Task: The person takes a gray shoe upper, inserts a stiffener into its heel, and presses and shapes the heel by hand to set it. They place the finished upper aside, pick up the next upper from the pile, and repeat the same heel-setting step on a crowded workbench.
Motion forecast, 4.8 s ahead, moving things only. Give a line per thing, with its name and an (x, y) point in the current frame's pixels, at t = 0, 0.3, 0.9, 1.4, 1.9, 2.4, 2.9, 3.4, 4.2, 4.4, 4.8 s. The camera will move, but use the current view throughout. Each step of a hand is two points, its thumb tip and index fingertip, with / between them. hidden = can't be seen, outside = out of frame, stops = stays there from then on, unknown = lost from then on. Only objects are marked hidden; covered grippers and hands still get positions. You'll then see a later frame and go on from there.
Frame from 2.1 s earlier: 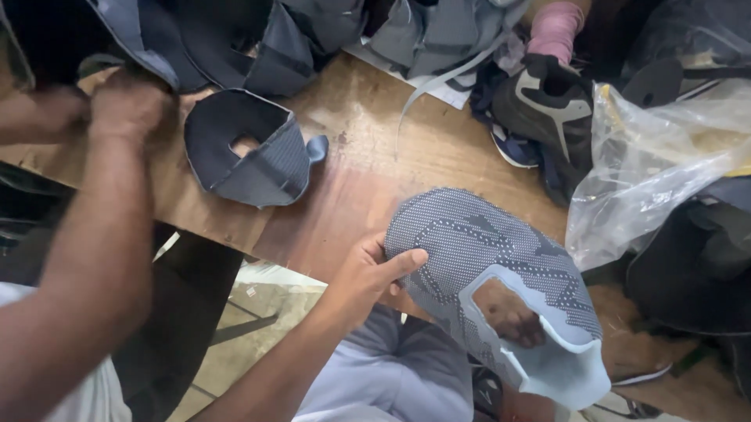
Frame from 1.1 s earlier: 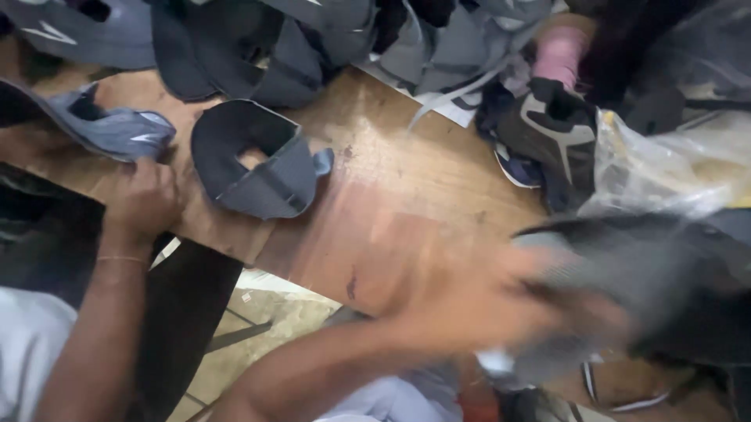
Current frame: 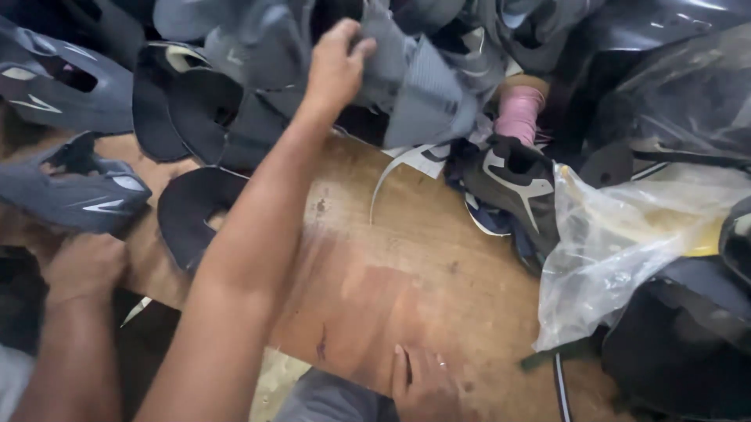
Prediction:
gray shoe upper with white V logo: (375, 64) (379, 91) (418, 229) (445, 398) (434, 407) (335, 309) (397, 347) (425, 382) (436, 395) (424, 389) (434, 346)
gray shoe upper with white V logo: (434, 100) (491, 106) (528, 213) (382, 182) stops
left hand: (373, 46)/(363, 36) (416, 142)/(408, 98) (430, 282)/(440, 249) outside/(445, 395) (379, 376)/(412, 352) (272, 396)/(307, 352) (340, 318)/(379, 315) (372, 356)/(407, 344) outside outside (406, 378)/(428, 344)
right hand: (400, 351)/(404, 350) (404, 350)/(411, 347) (452, 367)/(461, 344) (520, 410)/(517, 400) outside (428, 367)/(436, 349) outside/(474, 368) outside/(476, 377) outside (499, 414)/(489, 379) outside/(494, 374)

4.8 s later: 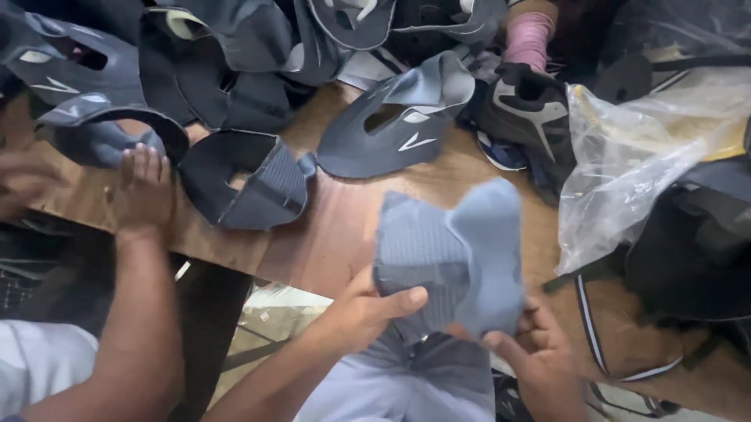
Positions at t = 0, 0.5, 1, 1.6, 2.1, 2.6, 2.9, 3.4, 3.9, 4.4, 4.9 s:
gray shoe upper with white V logo: (446, 264) (443, 215) (459, 215) (462, 217) (453, 207) (476, 197) (468, 207) (451, 235) (463, 232) (455, 210) (451, 226)
left hand: (421, 295)/(440, 267) (429, 251)/(446, 225) (459, 233)/(454, 230) (456, 258)/(454, 242) (456, 260)/(456, 239) (459, 250)/(451, 221) (454, 242)/(455, 221) (455, 255)/(461, 229) (448, 255)/(457, 233) (433, 218)/(437, 214) (419, 263)/(432, 251)
right hand: (499, 339)/(507, 295) (424, 271)/(417, 246) (461, 246)/(472, 228) (459, 237)/(468, 232) (441, 227)/(447, 216) (461, 201)/(466, 192) (466, 238)/(463, 237) (461, 246)/(461, 232) (465, 260)/(462, 240) (455, 265)/(446, 235) (453, 262)/(453, 224)

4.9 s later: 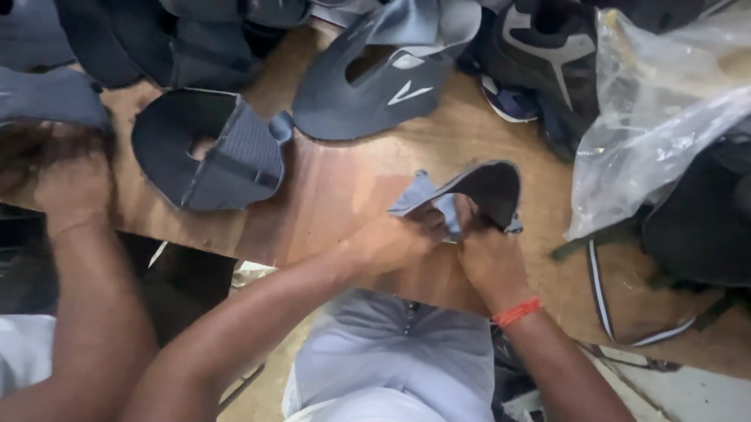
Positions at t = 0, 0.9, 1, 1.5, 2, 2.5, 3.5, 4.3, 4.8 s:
gray shoe upper with white V logo: (464, 197) (471, 197) (459, 211) (461, 199) (462, 228) (471, 219) (473, 211) (399, 168) (403, 175)
left hand: (428, 239)/(442, 225) (464, 209)/(480, 188) (459, 214)/(477, 195) (469, 205)/(468, 199) (464, 218)/(476, 204) (472, 241)/(520, 200) (461, 291)/(478, 283) (400, 180)/(400, 177) (417, 187)/(424, 180)
right hand: (465, 236)/(467, 194) (464, 232)/(463, 219) (459, 242)/(461, 227) (468, 235)/(464, 207) (473, 249)/(464, 210) (482, 260)/(480, 232) (452, 226)/(453, 197) (443, 195)/(440, 190) (432, 202)/(429, 199)

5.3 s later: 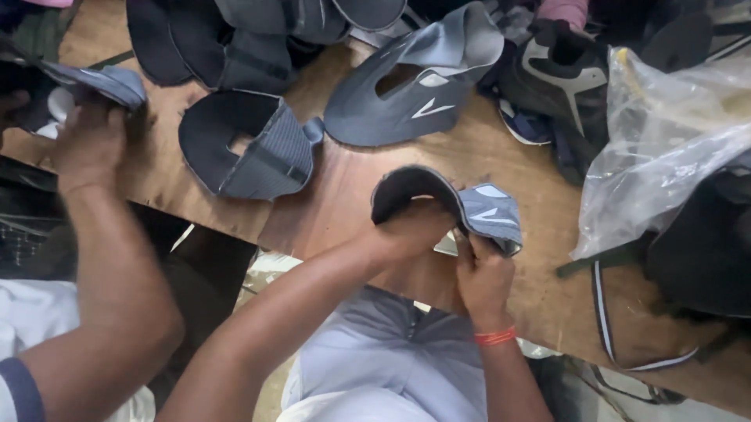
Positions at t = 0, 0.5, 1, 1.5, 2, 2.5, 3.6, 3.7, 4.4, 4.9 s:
gray shoe upper with white V logo: (448, 209) (439, 217) (439, 216) (460, 211) (456, 211) (454, 227) (466, 211) (463, 211) (469, 212) (458, 200)
left hand: (441, 221)/(456, 205) (448, 249)/(460, 215) (443, 236)/(461, 222) (462, 209)/(463, 199) (466, 222)/(472, 208) (440, 243)/(457, 214) (438, 261)/(449, 236) (438, 265)/(452, 242) (445, 261)/(450, 250) (461, 262)/(461, 238)
right hand: (458, 238)/(463, 227) (453, 245)/(456, 227) (472, 235)/(472, 227) (482, 227)/(486, 218) (476, 239)/(481, 240) (472, 274)/(460, 247) (469, 241)/(471, 226) (471, 241)/(470, 228) (469, 224)/(460, 208) (470, 246)/(463, 224)

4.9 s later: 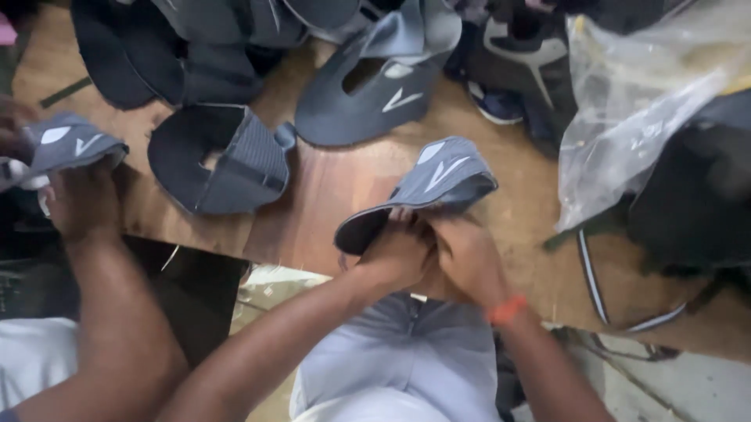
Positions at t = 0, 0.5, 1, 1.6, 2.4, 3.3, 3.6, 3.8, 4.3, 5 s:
gray shoe upper with white V logo: (425, 191) (428, 180) (456, 204) (463, 202) (462, 213) (456, 224) (457, 225) (453, 228) (476, 212) (465, 214)
left hand: (436, 252)/(434, 228) (431, 222)/(421, 195) (411, 214)/(421, 195) (414, 210)/(430, 185) (419, 222)/(430, 203) (405, 252)/(419, 235) (409, 266)/(425, 228) (422, 271)/(428, 227) (441, 296)/(442, 234) (440, 301)/(428, 272)
right hand: (441, 236)/(431, 214) (447, 227)/(442, 219) (438, 215)/(427, 186) (421, 212)/(451, 161) (426, 219)/(437, 180) (439, 225)/(439, 210) (438, 237)/(441, 212) (443, 251)/(437, 230) (466, 223)/(453, 206) (433, 236)/(424, 223)

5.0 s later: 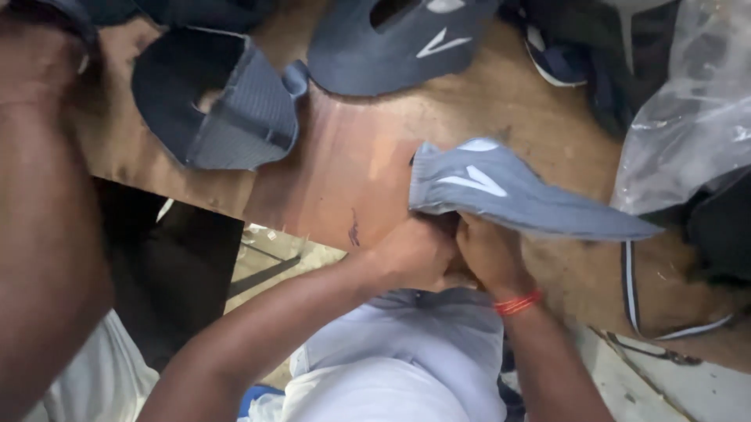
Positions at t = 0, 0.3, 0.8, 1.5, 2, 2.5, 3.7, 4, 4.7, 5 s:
gray shoe upper with white V logo: (510, 193) (507, 196) (512, 188) (461, 187) hidden hidden hidden hidden hidden hidden
gray shoe upper with white V logo: (405, 29) (405, 29) (405, 29) (405, 29) (405, 29) (435, 29) (469, 241) (468, 185) (492, 159) (504, 153)
left hand: (471, 287)/(459, 252) (466, 286)/(457, 259) (443, 184)/(470, 148) (422, 182)/(420, 168) (451, 74)/(449, 51) (415, 87)/(410, 42) (425, 142)/(409, 95) (484, 255)/(486, 235) (481, 160)/(478, 152) (480, 168)/(482, 164)
right hand: (469, 213)/(460, 197) (463, 220)/(463, 205) (436, 223)/(445, 190) (380, 290)/(383, 249) (440, 243)/(455, 220) (443, 248)/(464, 218) (555, 228)/(542, 183) (530, 193)/(553, 199) (494, 195)/(505, 169) (492, 192)/(511, 177)

